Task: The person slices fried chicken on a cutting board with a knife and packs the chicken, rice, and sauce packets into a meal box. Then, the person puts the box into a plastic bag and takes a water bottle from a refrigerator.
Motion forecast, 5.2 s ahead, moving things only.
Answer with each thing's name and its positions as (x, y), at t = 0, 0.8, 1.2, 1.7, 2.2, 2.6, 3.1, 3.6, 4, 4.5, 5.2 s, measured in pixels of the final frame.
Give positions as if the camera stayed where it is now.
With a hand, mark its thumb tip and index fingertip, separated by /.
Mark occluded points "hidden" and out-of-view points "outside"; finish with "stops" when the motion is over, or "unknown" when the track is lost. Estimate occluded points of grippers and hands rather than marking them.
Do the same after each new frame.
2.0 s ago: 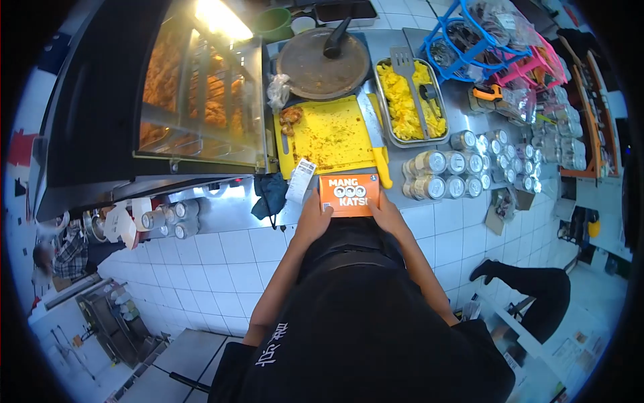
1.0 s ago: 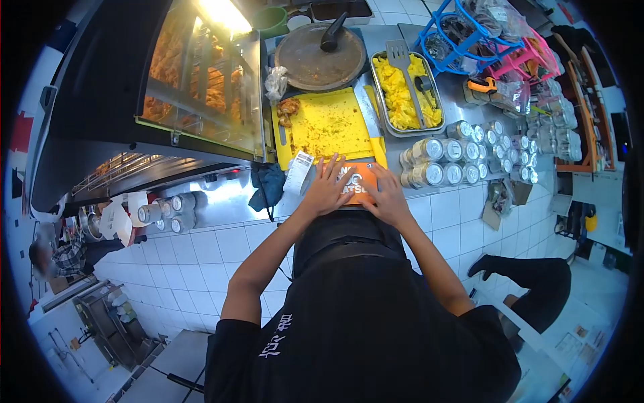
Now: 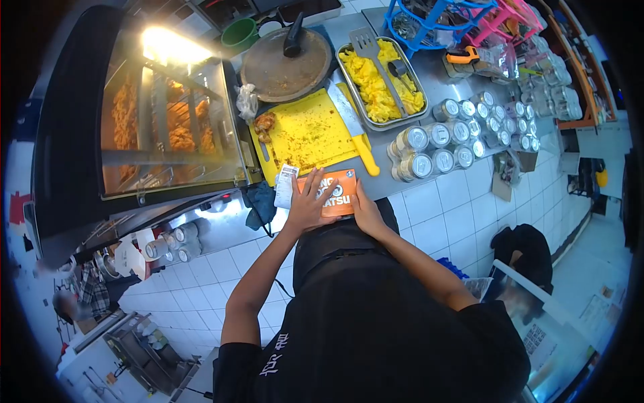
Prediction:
left hand: (340, 218)/(338, 180) (329, 217)/(335, 182) (331, 215)/(333, 182) (329, 213)/(336, 183) (330, 215)/(332, 183) (327, 208)/(332, 185) (326, 220)/(338, 201) (332, 209)/(340, 195) (331, 208)/(341, 196) (336, 208)/(334, 201) (339, 209)/(334, 199)
right hand: (353, 195)/(360, 179) (342, 213)/(333, 186) (346, 195)/(335, 186) (343, 214)/(336, 189) (339, 205)/(327, 196) (339, 215)/(322, 201) (349, 214)/(331, 214) (354, 206)/(339, 205) (380, 210)/(371, 207) (553, 124)/(539, 115) (483, 99)/(474, 101)

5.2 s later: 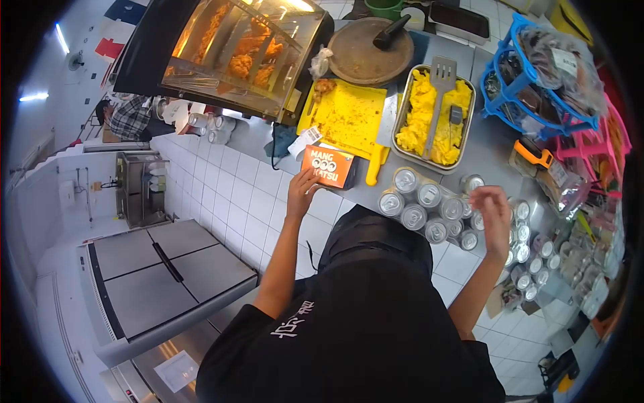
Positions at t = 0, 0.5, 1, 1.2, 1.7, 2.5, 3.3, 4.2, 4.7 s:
left hand: (317, 185)/(318, 175) (329, 189)/(333, 175) (319, 191)/(321, 174) (315, 186)/(312, 164) (315, 183)/(315, 166) (325, 188)/(330, 185) (315, 177)/(328, 176) (330, 188)/(332, 180) (328, 187)/(331, 183)
right hand: (487, 197)/(478, 191) (375, 190)/(371, 184) (340, 189)/(328, 174) (337, 190)/(328, 174) (336, 187)/(340, 176) (340, 223)/(343, 219) (604, 184)/(602, 189) (603, 193)/(602, 198) (600, 195)/(599, 200)

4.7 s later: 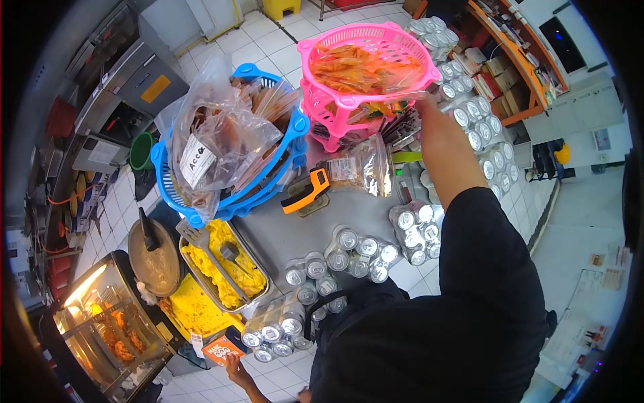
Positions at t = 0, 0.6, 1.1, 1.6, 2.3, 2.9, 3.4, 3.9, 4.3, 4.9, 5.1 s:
right hand: (408, 98)/(412, 101) (432, 77)/(436, 78) (496, 193)/(493, 185) (237, 383)/(236, 381) (230, 367)/(230, 365) (235, 359)/(231, 357) (240, 358)/(233, 356) (244, 361)/(236, 359) (238, 373)/(233, 369) (236, 364)/(241, 363) (237, 363)/(244, 363)

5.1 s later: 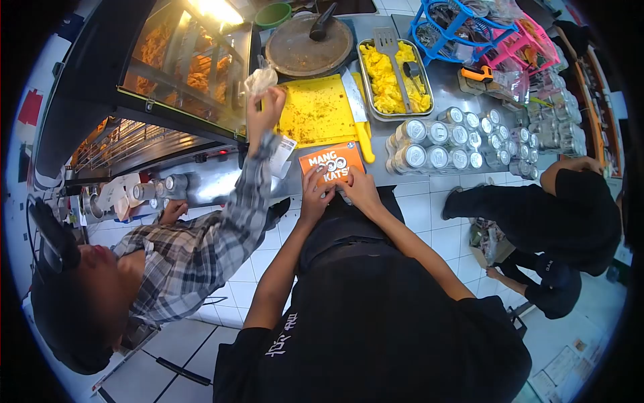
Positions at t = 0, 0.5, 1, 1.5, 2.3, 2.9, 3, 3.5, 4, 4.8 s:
orange Mang Katsu meal box: (332, 166) (332, 167) (330, 167) (331, 167) (328, 166) (328, 166) (328, 166) (329, 167) (393, 150) (508, 144)
white paper order receipt: (283, 153) (283, 153) (283, 153) (283, 153) (296, 166) (315, 156) (312, 157) (304, 165) (339, 139) (488, 124)
left hand: (334, 189)/(334, 184) (339, 188)/(338, 182) (339, 188)/(338, 181) (312, 180)/(301, 170) (307, 159)/(294, 141) (326, 162)/(306, 144) (323, 162)/(297, 149) (325, 169)/(300, 165) (392, 145)/(356, 116) (513, 131)/(508, 107)
right hand: (340, 182)/(352, 183) (355, 183)/(361, 179) (361, 175)/(364, 164) (362, 176)/(366, 162) (410, 231)/(410, 227) (429, 234)/(428, 229) (428, 228)/(426, 223) (347, 170)/(357, 160) (447, 169)/(458, 150) (527, 167)/(531, 166)

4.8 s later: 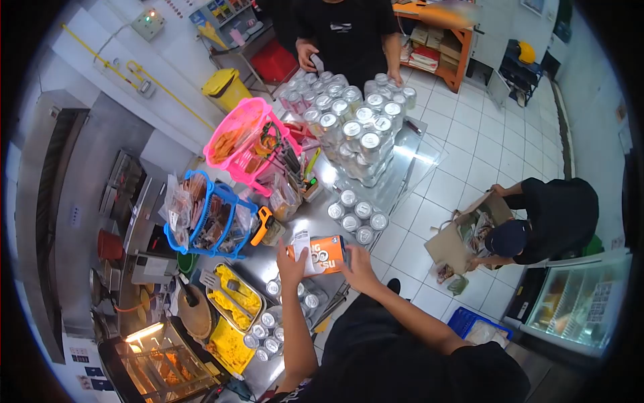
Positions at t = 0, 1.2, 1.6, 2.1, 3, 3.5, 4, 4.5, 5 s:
white paper order receipt: (302, 252) (299, 267) (299, 267) (299, 267) (299, 267) hidden hidden hidden hidden
left hand: (305, 249)/(283, 238) (373, 271)/(373, 270) (392, 225)/(391, 225) (443, 168)/(445, 168) (427, 178)/(423, 179) (428, 178)/(423, 170) (446, 172)/(435, 164) (449, 156)/(445, 153) (451, 143)/(445, 145)
right hand: (340, 261)/(348, 247) (444, 144)/(448, 144) (433, 151)/(438, 149) (439, 150)/(437, 149) (433, 140)/(431, 145) (457, 126)/(460, 126) (443, 107)/(440, 110) (448, 117)/(447, 120) (417, 102)/(417, 105)

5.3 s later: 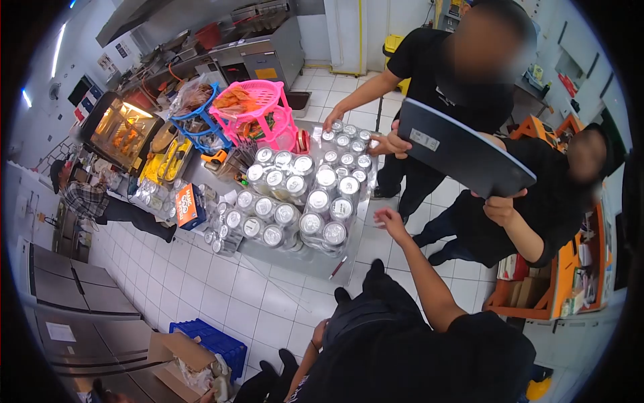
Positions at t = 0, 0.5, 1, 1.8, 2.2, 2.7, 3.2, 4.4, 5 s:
shrink-wrapped six-pack of clear cans: (347, 165) (343, 170) (341, 169) (336, 135) (294, 140) (269, 158) stops
left hand: (330, 323)/(331, 317) (287, 341)/(285, 338) (296, 338)/(295, 335) (284, 347)/(281, 343) (259, 265)/(250, 258) (273, 235)/(245, 239) (273, 236)/(246, 238) (340, 320)/(340, 313) (338, 321)/(335, 313)
right hand: (380, 213)/(377, 212) (357, 165)/(366, 162) (359, 159)/(360, 164) (373, 132)/(364, 134) (328, 126)/(321, 132) (294, 138)/(290, 145) (318, 150)/(311, 155) (350, 183)/(337, 194) (331, 170)/(330, 163)

